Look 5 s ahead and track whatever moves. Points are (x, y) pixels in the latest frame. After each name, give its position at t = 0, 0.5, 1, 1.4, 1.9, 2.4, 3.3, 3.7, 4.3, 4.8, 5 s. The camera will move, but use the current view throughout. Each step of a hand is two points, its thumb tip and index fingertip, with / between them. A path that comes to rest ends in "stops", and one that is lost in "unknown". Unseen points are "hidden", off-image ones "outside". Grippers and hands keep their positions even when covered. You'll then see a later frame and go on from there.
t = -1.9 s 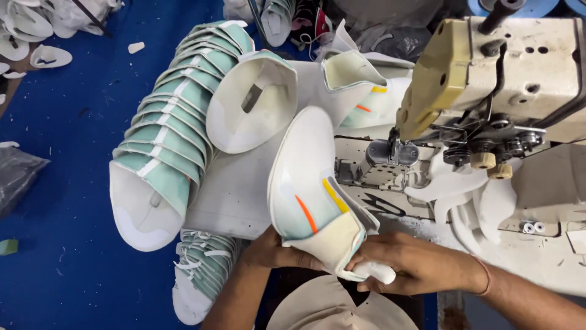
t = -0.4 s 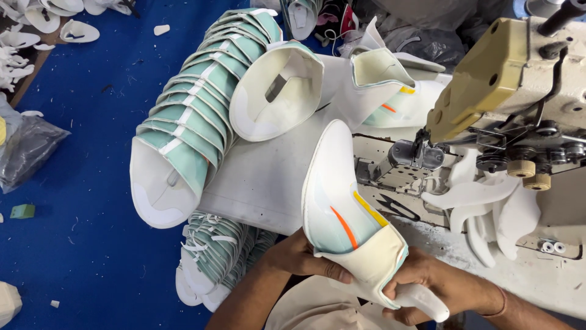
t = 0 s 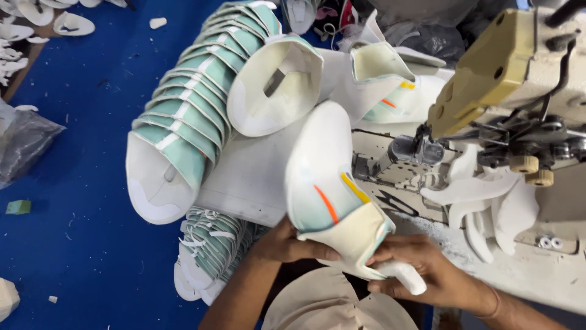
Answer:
white and mint shoe upper with orange and yellow stripes: (331, 192) (310, 177) (320, 189) (316, 171) (330, 175) (308, 169) (294, 181) (342, 195) (323, 218) stops
curved white foam padding piece: (399, 273) (411, 278) (395, 275) (383, 265) (391, 255) (375, 238) (360, 224) (353, 222) (346, 220) (349, 211) (349, 212)
left hand: (330, 259)/(336, 209) (322, 260)/(327, 218) (307, 271)/(311, 236) (321, 251)/(323, 205) (315, 252)/(316, 204) (318, 236)/(318, 196) (326, 265)/(333, 245) (333, 252)/(340, 241) (329, 255)/(340, 242) (338, 251)/(345, 236) (339, 251)/(345, 237)
right hand: (378, 289)/(372, 266) (383, 290)/(379, 278) (399, 274)/(372, 241) (383, 265)/(367, 238) (397, 265)/(366, 239) (391, 243)/(373, 230) (380, 231)/(368, 214) (363, 234)/(347, 211) (351, 217)/(340, 206) (350, 212)/(342, 195) (352, 211)/(345, 200)

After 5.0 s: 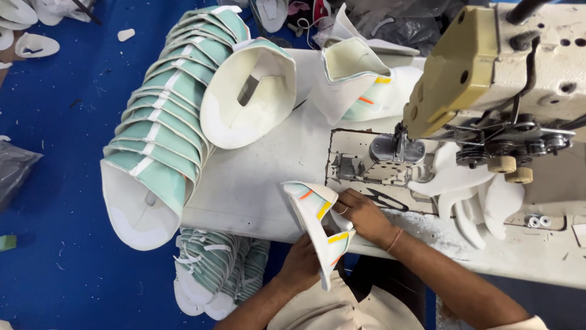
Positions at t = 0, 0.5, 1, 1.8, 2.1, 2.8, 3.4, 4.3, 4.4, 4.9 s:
white and mint shoe upper with orange and yellow stripes: (316, 229) (306, 228) (304, 227) (305, 224) (293, 202) (290, 201) (285, 196) (300, 193) (300, 193) (305, 197)
curved white foam padding piece: (341, 220) (340, 216) (337, 213) (333, 217) (338, 205) (339, 205) (330, 193) (334, 197) (335, 197) hidden
left hand: (334, 262)/(338, 247) (330, 260)/(334, 242) (326, 257)/(330, 241) (326, 256)/(329, 237) (298, 258)/(308, 234) (285, 235)/(294, 207) (275, 243)/(282, 219) (319, 205)/(325, 170) (321, 205)/(327, 170) (324, 204)/(329, 169)
right hand: (343, 219)/(335, 208) (336, 213)/(331, 199) (338, 208)/(328, 199) (322, 216)/(320, 200) (327, 213)/(315, 193) (331, 211)/(322, 188) (319, 177)/(320, 170) (328, 199)/(314, 179) (327, 200)/(314, 179) (330, 205)/(318, 185)

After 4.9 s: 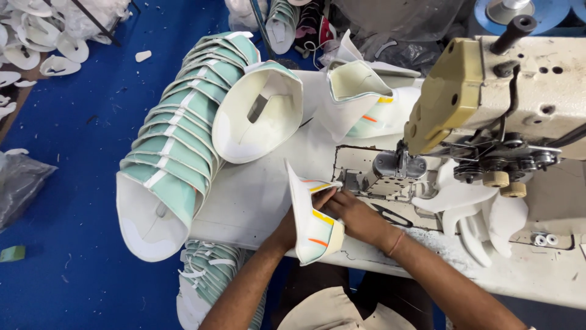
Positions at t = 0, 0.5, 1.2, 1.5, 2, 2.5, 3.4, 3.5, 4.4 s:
white and mint shoe upper with orange and yellow stripes: (309, 215) (305, 216) (308, 215) (308, 218) (311, 216) (313, 222) (288, 216) (288, 215) (289, 196)
curved white foam padding piece: hidden hidden hidden hidden hidden hidden (501, 229) (504, 231) (450, 193)
left hand: (328, 223)/(333, 188) (327, 222)/(335, 189) (327, 225)/(337, 194) (324, 222)/(336, 197) (326, 229)/(340, 201) (328, 231)/(341, 201) (356, 238)/(365, 212) (342, 238)/(350, 214) (277, 225)/(285, 210)
right hand: (334, 223)/(323, 202) (331, 226)/(322, 205) (332, 221)/(327, 213) (336, 230)/(326, 217) (339, 231)/(328, 219) (347, 245)/(333, 233) (491, 250)/(502, 222) (490, 241)/(495, 210) (332, 240)/(335, 226)

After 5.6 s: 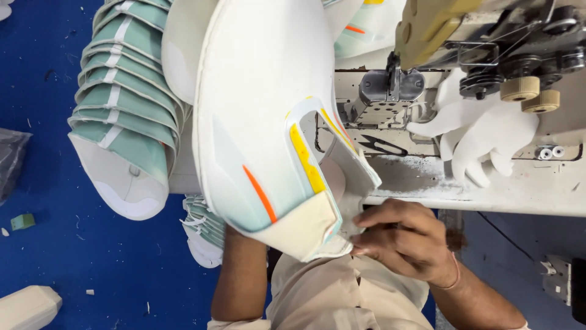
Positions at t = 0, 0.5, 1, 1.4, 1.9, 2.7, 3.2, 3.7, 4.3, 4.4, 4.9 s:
white and mint shoe upper with orange and yellow stripes: (275, 142) (250, 145) (309, 151) (327, 169) (327, 165) (307, 154) (311, 109) (339, 90) (336, 92) (338, 87) (338, 78)
left hand: (244, 182)/(266, 156) (243, 174)/(272, 153) (316, 221)/(312, 174) (294, 193)/(315, 170) (334, 191)/(333, 168) (338, 211)/(333, 190) (329, 162)/(327, 143) (338, 117)/(343, 107) (339, 107)/(341, 101) (341, 101)/(345, 94) (345, 92)/(353, 82)
right hand: (356, 256)/(359, 237) (412, 214)/(416, 203) (349, 229)/(358, 205) (359, 227)/(370, 209) (363, 230)/(376, 215) (386, 188)/(374, 189) (364, 155)/(360, 159) (374, 124)/(368, 126) (379, 114)/(369, 119) (379, 113)/(369, 119) (381, 107)/(369, 116)

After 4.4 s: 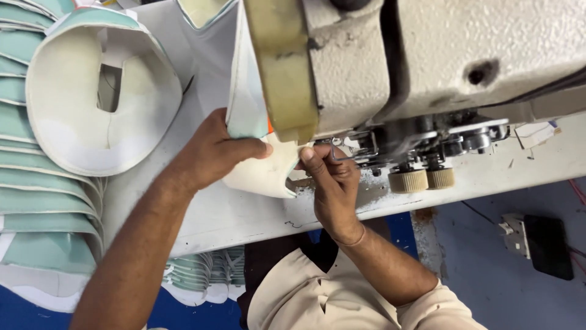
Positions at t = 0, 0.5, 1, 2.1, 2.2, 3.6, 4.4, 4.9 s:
white and mint shoe upper with orange and yellow stripes: (258, 133) (255, 124) (255, 134) (285, 161) (285, 164) (286, 159) (281, 145) (281, 144)
left hand: (265, 150)/(271, 134) (266, 141)/(275, 122) (281, 162)/(276, 148) (299, 184)/(271, 172) (306, 186)/(278, 177) (284, 151)/(262, 174) (303, 158)/(276, 138) (291, 158)/(286, 143)
right hand: (310, 155)/(301, 161) (311, 146)/(302, 156) (314, 185)/(300, 176) (330, 190)/(328, 176) (330, 191)/(327, 175) (328, 183)/(322, 159) (321, 171)/(321, 156) (329, 177)/(319, 163)

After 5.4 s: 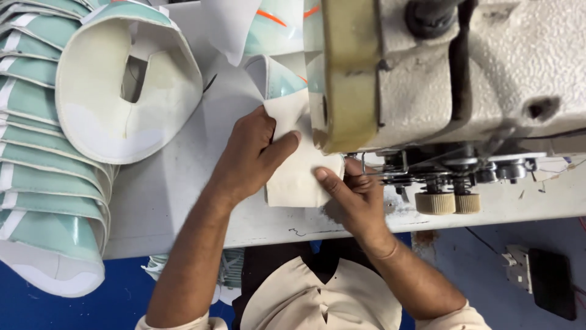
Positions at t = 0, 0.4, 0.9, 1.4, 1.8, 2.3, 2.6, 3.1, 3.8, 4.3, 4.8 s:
white and mint shoe upper with orange and yellow stripes: (295, 138) (293, 132) (296, 131) (293, 135) (286, 130) (282, 120) (275, 137) (276, 132) (278, 137) (276, 123) (277, 126)
left hand: (294, 133)/(294, 119) (305, 156)/(286, 140) (313, 154)/(310, 140) (304, 153)/(299, 139) (295, 145)/(294, 130) (294, 138)/(293, 127) (289, 145)/(288, 134) (302, 159)/(288, 137) (296, 156)/(292, 138) (290, 135)/(288, 118) (298, 143)/(292, 120)
right hand: (320, 174)/(316, 163) (317, 165)/(312, 164) (320, 182)/(312, 159) (325, 172)/(310, 169) (311, 180)/(298, 175) (309, 165)/(296, 170) (323, 166)/(311, 175) (306, 181)/(300, 168) (330, 161)/(317, 176) (304, 189)/(315, 163) (304, 191)/(323, 146)

